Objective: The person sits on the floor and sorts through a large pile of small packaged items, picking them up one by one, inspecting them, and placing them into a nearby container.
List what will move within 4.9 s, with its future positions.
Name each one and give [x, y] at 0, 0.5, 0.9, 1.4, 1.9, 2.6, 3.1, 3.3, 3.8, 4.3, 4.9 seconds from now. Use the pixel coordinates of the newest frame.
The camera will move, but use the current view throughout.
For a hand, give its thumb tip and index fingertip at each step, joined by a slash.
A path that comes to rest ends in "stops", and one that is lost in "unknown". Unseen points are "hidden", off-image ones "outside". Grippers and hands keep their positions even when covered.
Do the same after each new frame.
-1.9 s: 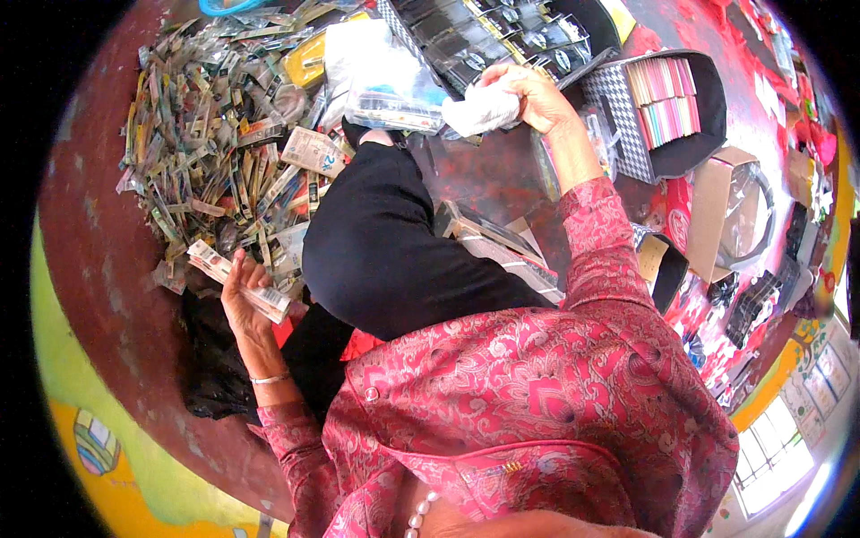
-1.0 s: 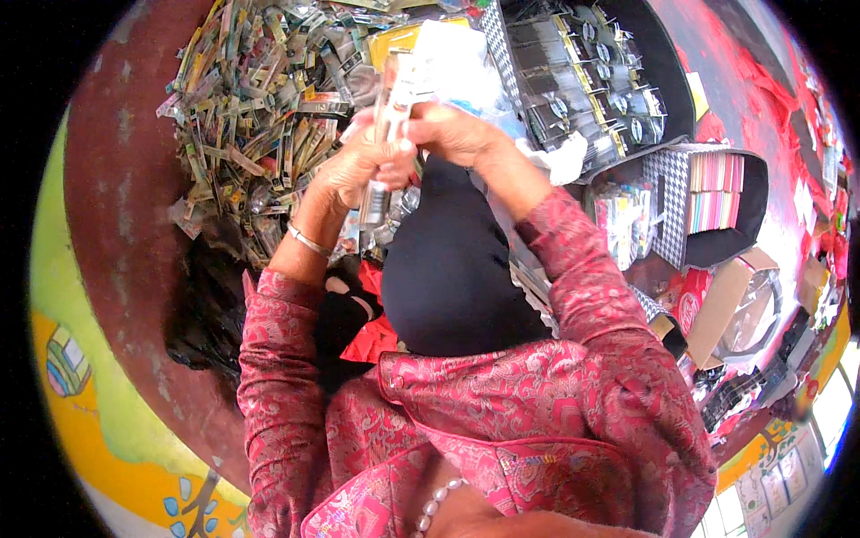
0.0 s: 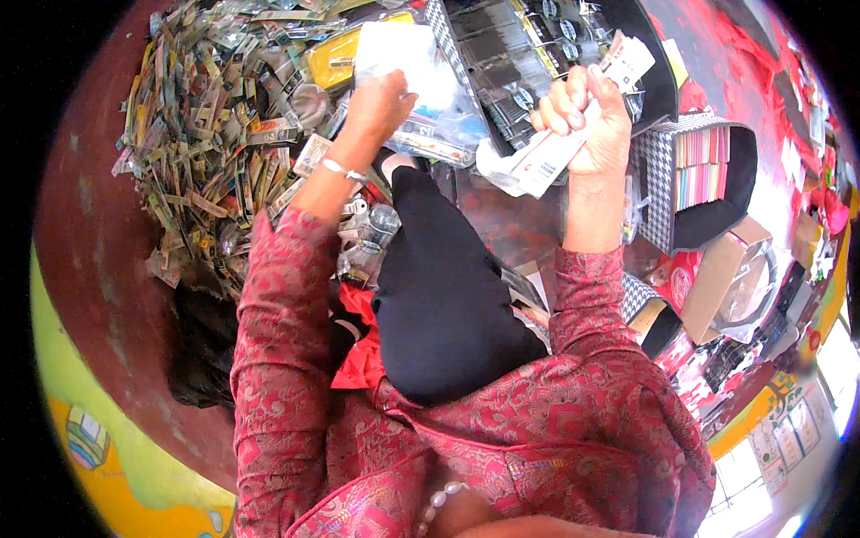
bundle of slim white packets: [580, 118] [462, 65] [393, 117] [414, 126] [406, 138] [394, 145] [392, 147] [389, 142] [395, 142] hidden hidden
clear plastic bag of packets: [437, 132] [413, 133] [442, 138] [400, 140] [406, 137] [413, 137] [408, 136] [399, 134] [402, 135] [426, 104] [414, 124]
left hand: [413, 94]/[401, 88] [378, 112]/[378, 102] [360, 122]/[348, 83] [363, 132]/[334, 87] [356, 136]/[322, 83] [351, 144]/[314, 77] [357, 139]/[326, 77] [355, 138]/[316, 76] [344, 116]/[347, 80] [390, 54]/[393, 33] [211, 323]/[211, 292]
right hand: [603, 67]/[584, 101] [429, 52]/[424, 74] [371, 123]/[385, 115] [419, 133]/[427, 121] [418, 140]/[421, 137] [409, 154]/[410, 152] [408, 170]/[412, 159] [404, 152]/[414, 133] [453, 181]/[459, 183] [457, 154]/[467, 157] [455, 126]/[459, 109]

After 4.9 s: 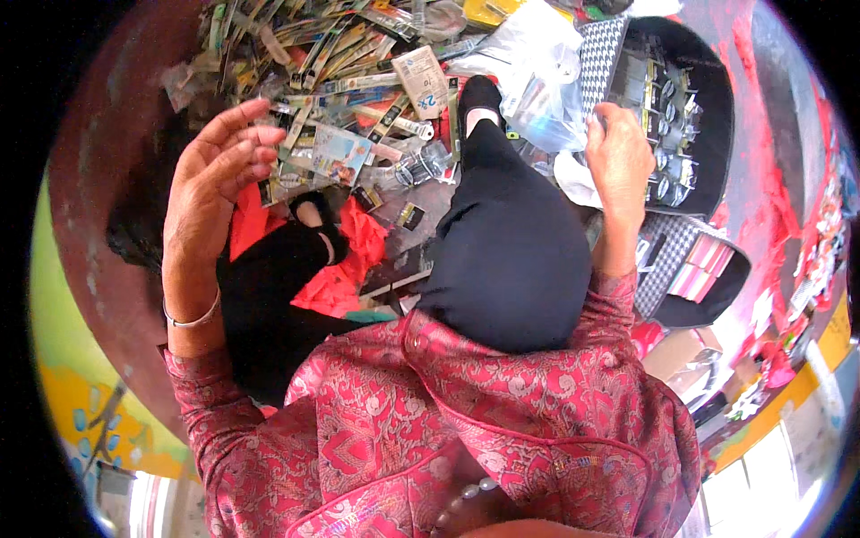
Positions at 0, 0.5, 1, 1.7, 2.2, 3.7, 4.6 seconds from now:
slim beige packet with black top: hidden hidden hidden [228, 102] [141, 267] [145, 196] [134, 176]
slim white packet with round top: hidden hidden hidden hidden hidden [177, 102] [158, 144]
slim beige packet with black top: hidden hidden hidden hidden hidden [191, 41] [174, 70]
left hand: [253, 126]/[267, 99] [145, 157]/[158, 114] [118, 256]/[121, 212] [119, 230]/[118, 181] [77, 234]/[88, 203] [133, 176]/[147, 139] [131, 146]/[140, 137]
right hand: [594, 121]/[602, 112] [401, 53]/[432, 55] [461, 85]/[469, 84] [202, 56]/[226, 59] [332, 43]/[339, 35] [215, 41]/[213, 30] [171, 78]/[189, 96]

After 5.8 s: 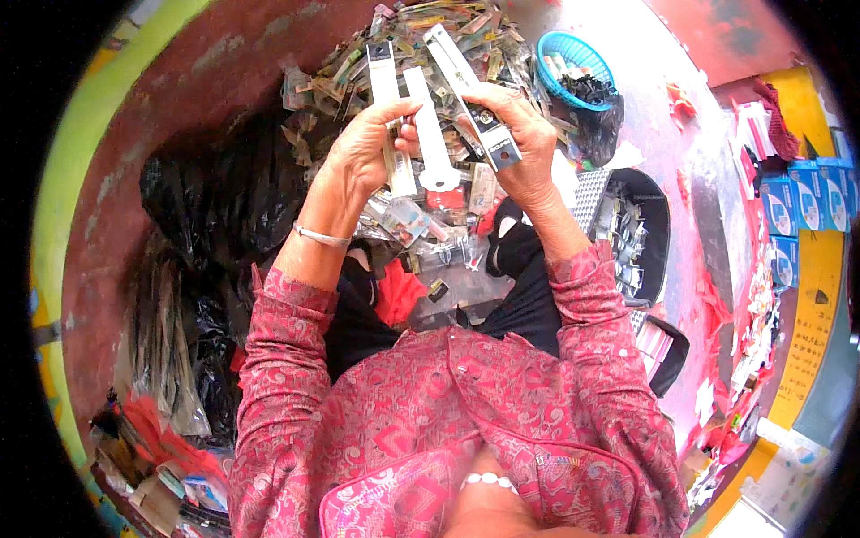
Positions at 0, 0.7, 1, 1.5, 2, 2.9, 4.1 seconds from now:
slim beige packet with black top: [391, 118] [394, 119] [405, 125] [391, 117] [426, 132] [379, 142] [298, 137]
slim white packet with round top: [429, 128] [437, 132] [431, 135] [470, 111] [445, 134] [398, 143] [311, 136]
slim beige packet with black top: [472, 97] [454, 111] [456, 116] [494, 109] [472, 124] hidden [304, 140]
left hand: [416, 101]/[422, 106] [422, 104]/[425, 109] [431, 109]/[437, 118] [414, 98]/[433, 112] [450, 126]/[462, 131] [407, 116]/[423, 101] [298, 94]/[320, 80]
right hand: [471, 117]/[471, 93] [452, 144]/[452, 111] [453, 140]/[449, 117] [475, 107]/[476, 110] [457, 121]/[457, 131] [497, 79]/[485, 90] [435, 201]/[437, 198]

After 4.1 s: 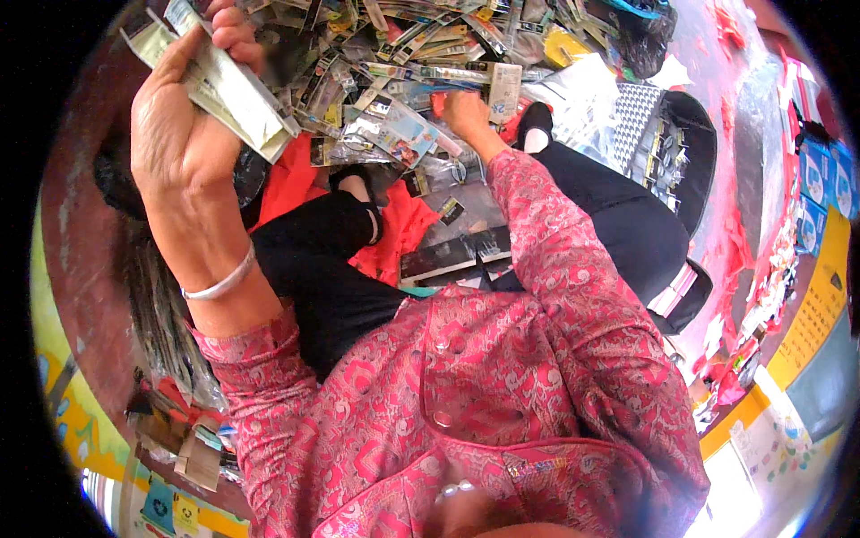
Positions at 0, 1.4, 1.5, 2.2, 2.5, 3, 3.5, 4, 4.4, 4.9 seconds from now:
slim beige packet with black top: [215, 91] [287, 44] [286, 46] [389, 26] [387, 17] outside [390, 18] [422, 52] [436, 80] [433, 174]
slim white packet with round top: [235, 81] [310, 35] [309, 36] [401, 24] [402, 14] outside [412, 12] [437, 53] [451, 79] [451, 179]
slim beige packet with black top: [226, 91] [297, 47] [296, 48] hidden hidden hidden hidden hidden hidden hidden
slim dark blue packet: hidden [466, 19] [464, 16] [489, 3] [470, 23] [460, 43] [484, 34] [402, 41] [409, 66] [411, 86]
slim white and tan packet with teal top: hidden [469, 40] [465, 41] [501, 38] [502, 33] [498, 50] [517, 49] [565, 41] outside outside
left hand: [195, 34]/outside outside outside outside outside/[437, 1] outside outside outside [453, 21]/[457, 30] [465, 54]/[453, 61]
right hand: [445, 108]/[448, 105] [468, 13]/[474, 23] [468, 12]/[475, 22] outside/[490, 15] [479, 13]/[481, 15] [480, 51]/[505, 64] [496, 28]/[508, 35] outside outside [513, 10]/outside

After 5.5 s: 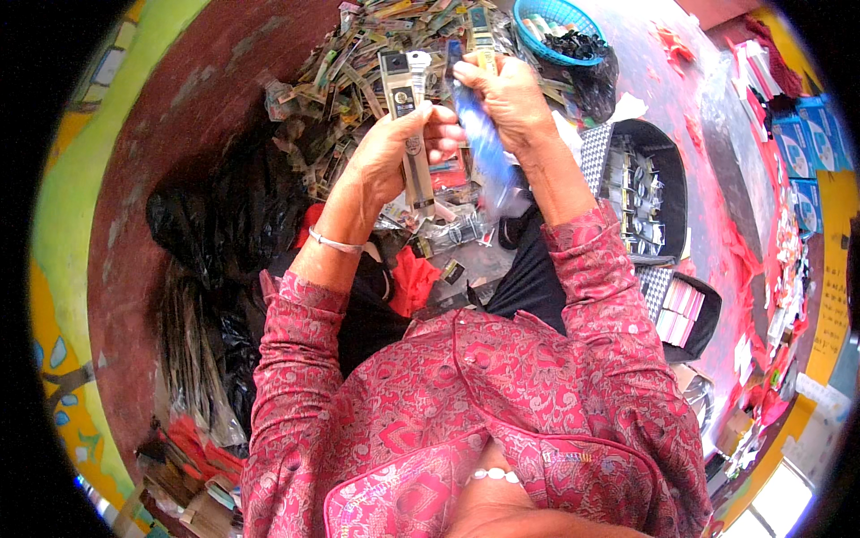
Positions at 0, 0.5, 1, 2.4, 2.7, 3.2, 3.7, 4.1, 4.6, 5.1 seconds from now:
slim beige packet with black top: [406, 129] [413, 132] [408, 141] [391, 119] [399, 129] [396, 132] [396, 151] [336, 125] [323, 116] [363, 120]
slim beige packet with black top: [410, 134] [418, 140] [414, 149] hidden [409, 128] [410, 137] [402, 155] [341, 129] hidden hidden
slim dark blue packet: [478, 128] [447, 142] [431, 145] [408, 148] [424, 143] [432, 148] hidden hidden hidden hidden
slim white and tan packet with teal top: [482, 54] [466, 68] [480, 110] [443, 136] [455, 122] [447, 130] [418, 146] [358, 117] [341, 114] [375, 119]
left hand: [432, 103]/[449, 114] [442, 115]/[459, 120] [439, 117]/[454, 118] [417, 97]/[426, 127] [431, 109]/[441, 123] [423, 111]/[436, 112] [410, 106]/[427, 112] [350, 84]/[359, 74] [338, 83]/[347, 75] [380, 92]/[391, 88]
right hand: [456, 67]/[457, 72] [448, 76]/[452, 78] [459, 60]/[446, 77] [425, 100]/[420, 101] [446, 84]/[443, 84] [427, 99]/[439, 83] [408, 87]/[418, 110] [465, 37]/[464, 54] [576, 119]/[575, 123] [610, 244]/[616, 237]

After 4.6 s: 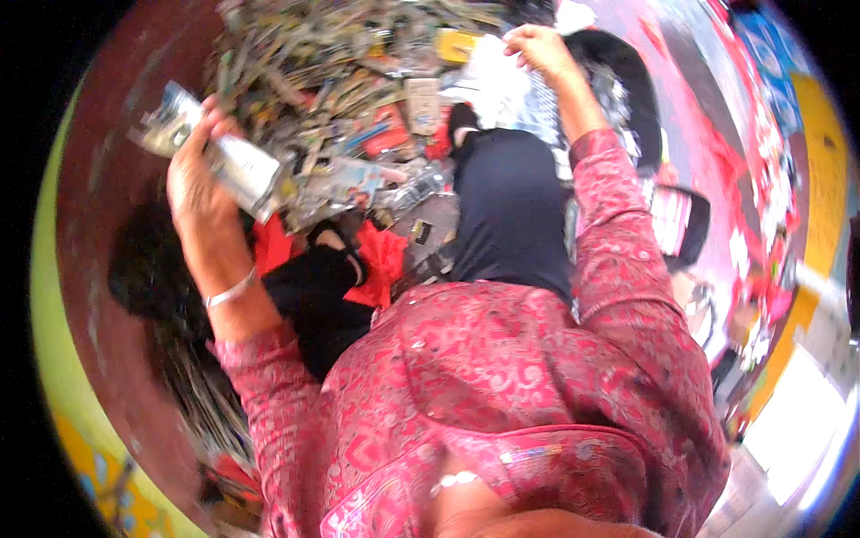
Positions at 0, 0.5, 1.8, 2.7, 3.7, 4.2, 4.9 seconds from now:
white cloth: hidden [551, 159] [321, 63] [370, 86] [268, 176] [340, 153] [316, 192]
slim beige packet with black top: [208, 159] [254, 137] [317, 189] [232, 163] [220, 158] [225, 155] [202, 155]
slim beige packet with black top: hidden hidden [318, 173] [240, 156] hidden hidden [211, 146]
slim white and tan packet with teal top: [226, 145] [268, 128] [335, 155] [248, 136] [230, 128] [230, 143] [216, 133]
left hand: [208, 117]/[215, 101] [261, 97]/[273, 85] [341, 157]/[355, 146] [229, 126]/[240, 94] [236, 118]/[252, 104] [176, 162]/[187, 142] [156, 146]/[192, 125]
right hand: [505, 40]/[505, 44] [577, 162]/[583, 152] [291, 20]/[306, 14] [339, 19]/[337, 23] [245, 157]/[239, 144] [309, 134]/[306, 122] [272, 152]/[265, 145]

